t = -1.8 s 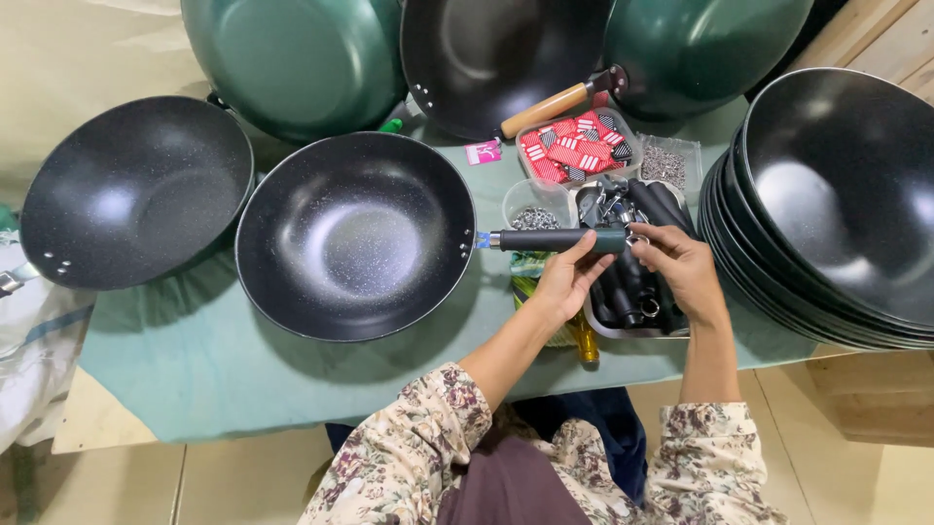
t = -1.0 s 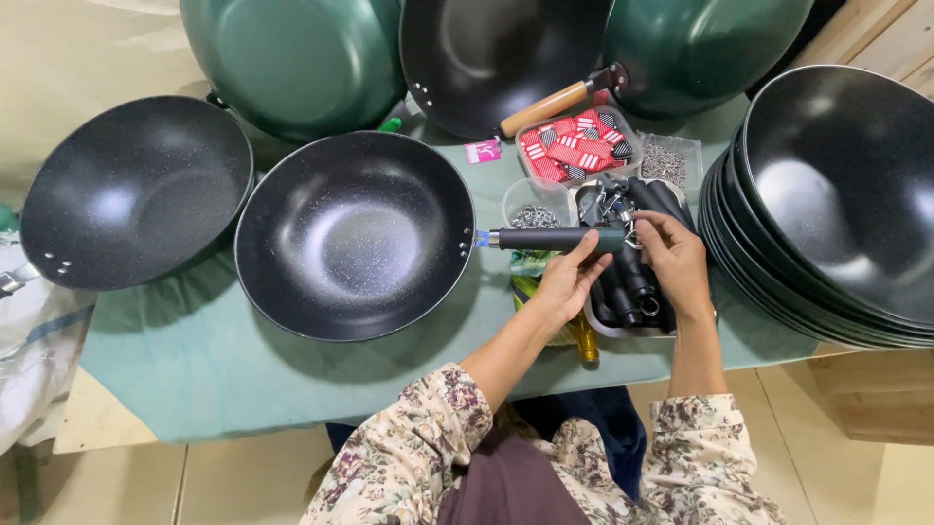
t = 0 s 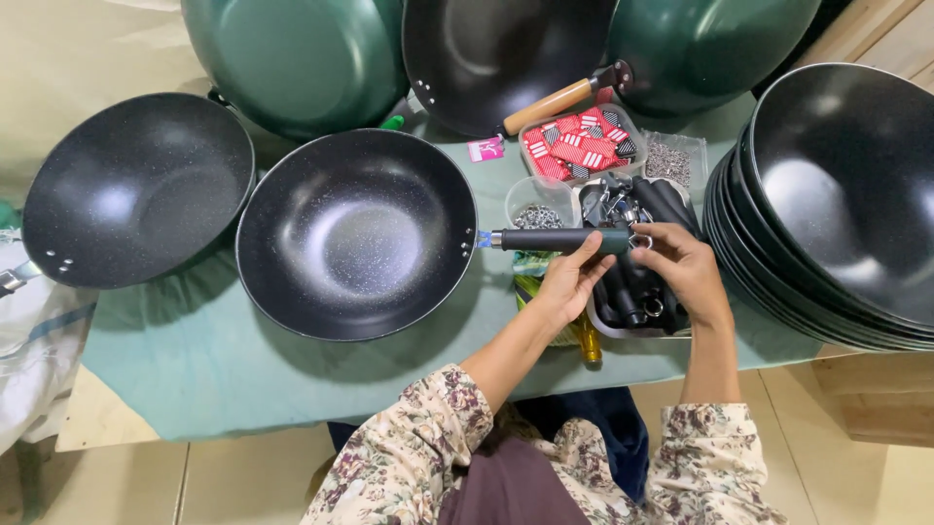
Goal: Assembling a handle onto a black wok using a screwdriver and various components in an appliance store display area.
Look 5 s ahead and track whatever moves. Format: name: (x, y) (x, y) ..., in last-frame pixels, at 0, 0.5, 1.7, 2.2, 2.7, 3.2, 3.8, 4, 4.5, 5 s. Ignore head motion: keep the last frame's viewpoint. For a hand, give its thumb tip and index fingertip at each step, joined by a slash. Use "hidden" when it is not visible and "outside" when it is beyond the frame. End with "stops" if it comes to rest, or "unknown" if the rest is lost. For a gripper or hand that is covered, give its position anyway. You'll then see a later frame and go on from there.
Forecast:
right hand: (629, 255)/(635, 230) (637, 227)/(641, 258) (633, 228)/(640, 258) (630, 258)/(630, 229) (636, 236)/(635, 248) (633, 232)/(634, 218) (630, 232)/(634, 251) (627, 227)/(634, 252) (632, 252)/(628, 230) (627, 224)/(638, 254)

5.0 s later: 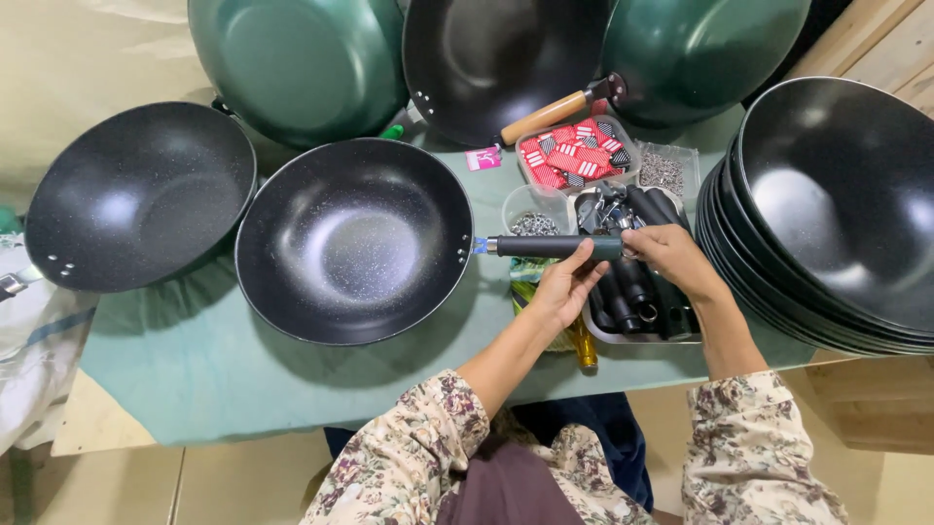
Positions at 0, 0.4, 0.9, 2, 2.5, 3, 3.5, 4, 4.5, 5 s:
metal hanging ring screw: (629, 245) (631, 245) (629, 247) (635, 246) (638, 264) stops
red striped tag: hidden hidden hidden hidden hidden hidden hidden (598, 150) (627, 183) (625, 179)
left hand: (589, 240)/(590, 247) (589, 239)/(590, 245) (587, 239)/(589, 246) (587, 254)/(605, 267) (582, 180)/(596, 175) (590, 174)/(592, 172) (596, 170)/(592, 167) (611, 143)/(589, 135) (634, 154)/(614, 148) (631, 160)/(618, 155)
right hand: (623, 232)/(634, 261) (623, 261)/(624, 234) (629, 247)/(624, 247) (627, 237)/(626, 231) (629, 177)/(629, 174) (606, 171)/(616, 162) (603, 174)/(612, 167) (641, 164)/(637, 158) (685, 172)/(683, 176) (696, 170)/(692, 168)

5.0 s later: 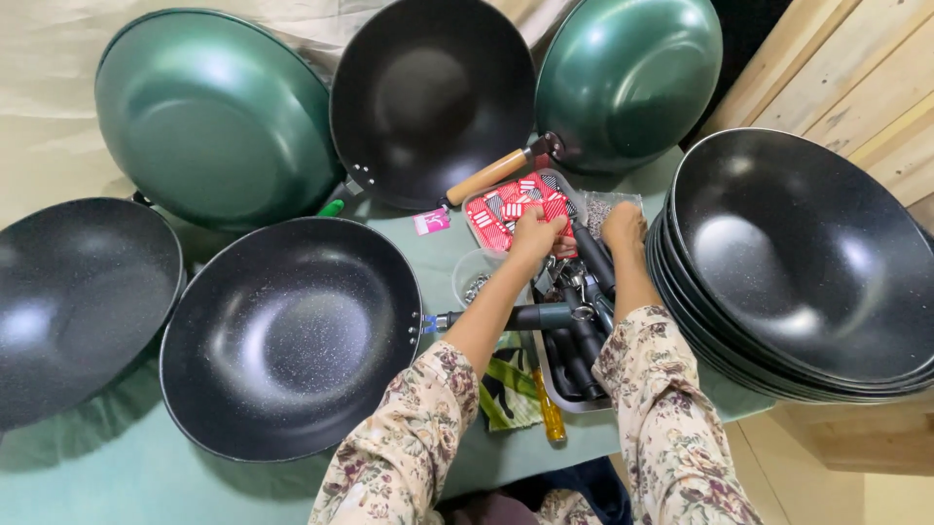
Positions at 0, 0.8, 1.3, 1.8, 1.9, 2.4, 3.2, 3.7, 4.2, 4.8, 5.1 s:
red striped tag: (560, 233) (537, 261) (481, 378) (474, 405) (476, 410) (479, 405) (472, 427) (473, 429) (474, 428) (476, 413) (507, 388)
short silver ball chain: hidden (573, 236) (514, 373) (482, 393) (482, 393) (481, 393) (480, 392) (477, 390) (478, 390) (492, 384) (512, 365)
left hand: (562, 217)/(551, 213) (534, 249)/(537, 246) (484, 374)/(491, 375) (471, 412)/(474, 416) (473, 414)/(476, 413) (477, 413)/(478, 405) (468, 392)/(476, 382) (469, 391)/(478, 381) (468, 390)/(477, 379) (478, 387)/(479, 380) (491, 365)/(492, 362)
right hand: (620, 220)/(617, 218) (584, 222)/(577, 231) (526, 353)/(520, 361) (484, 389)/(472, 407) (476, 391)/(469, 416) (479, 393)/(475, 380) (484, 396)/(495, 360) (478, 395)/(489, 362) (481, 394)/(493, 362) (487, 390)/(493, 363) (514, 377)/(511, 369)

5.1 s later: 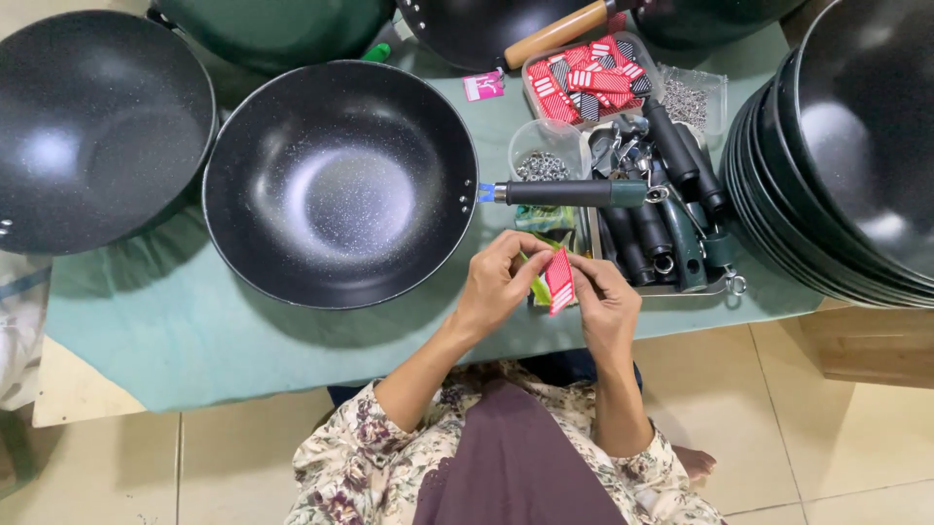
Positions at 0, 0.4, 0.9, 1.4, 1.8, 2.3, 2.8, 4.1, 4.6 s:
red striped tag: (560, 281) (575, 265) (633, 248) (637, 226) (647, 223) (661, 219) (662, 216) (648, 237) (659, 217)
short silver ball chain: (569, 257) (607, 248) (663, 207) (662, 191) (666, 187) (663, 187) stops
left hand: (545, 254)/(547, 250) (576, 240)/(577, 232) (639, 218)/(633, 214) (647, 208)/(638, 204) (662, 218)/(654, 217) (659, 219)/(652, 218) (659, 220)/(654, 216) (662, 235)/(661, 230) (653, 222)/(648, 222)
right hand: (567, 269)/(566, 259) (626, 261)/(625, 258) (686, 200)/(694, 181) (671, 185)/(696, 138) (668, 185)/(694, 136) (667, 194)/(687, 137) (654, 190)/(683, 136) stops

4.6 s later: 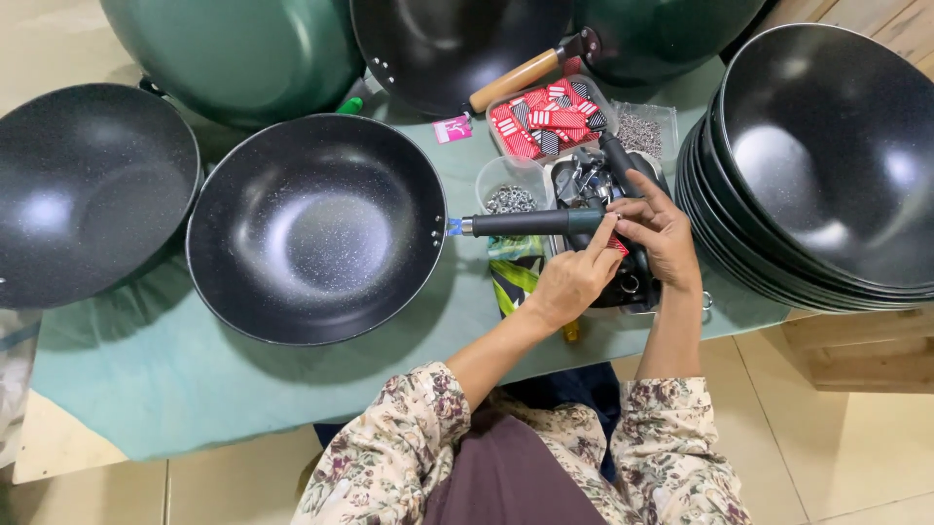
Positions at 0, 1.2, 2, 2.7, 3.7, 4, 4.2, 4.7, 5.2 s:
red striped tag: (617, 246) (616, 245) hidden hidden (597, 259) (598, 260) (598, 260) hidden hidden
left hand: (613, 251)/(609, 251) (613, 256)/(610, 247) (607, 254)/(607, 250) (604, 253)/(607, 249) (603, 248)/(606, 244) (604, 243)/(607, 238) (602, 241)/(607, 240) (601, 242)/(599, 237) (611, 230)/(611, 226)
right hand: (613, 228)/(631, 172) (614, 228)/(637, 180) (611, 230)/(647, 194) (612, 232)/(654, 199) (611, 227)/(633, 196) (610, 226)/(627, 199) (611, 225)/(619, 209) (617, 228)/(622, 224) (618, 221)/(622, 218)

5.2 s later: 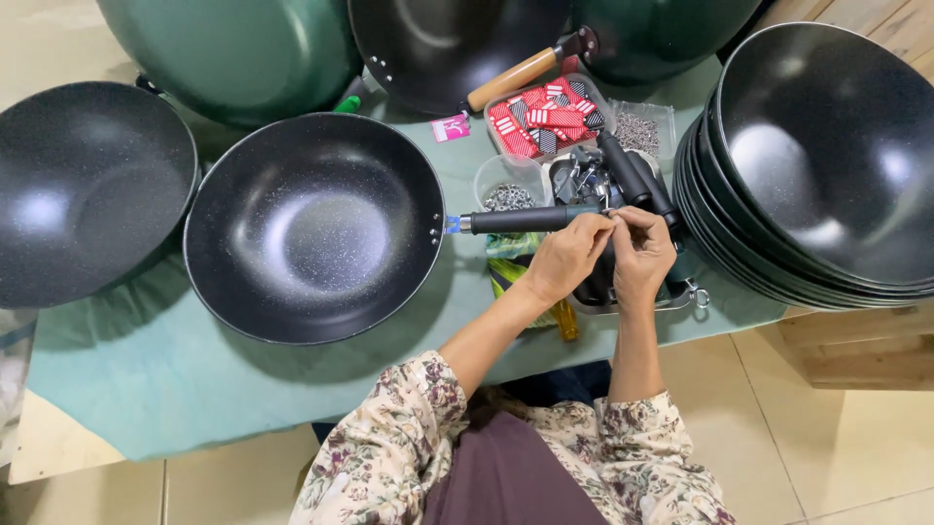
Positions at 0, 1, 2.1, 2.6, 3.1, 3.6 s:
left hand: (608, 228)/(609, 225) (603, 213)/(627, 182) (605, 212)/(637, 179) (605, 205)/(638, 181) (605, 208)/(637, 182) (608, 225)/(625, 180)
right hand: (615, 219)/(619, 216) (609, 222)/(629, 203) (612, 220)/(616, 215) (618, 217)/(645, 205) (618, 220)/(626, 214) (617, 223)/(627, 214)

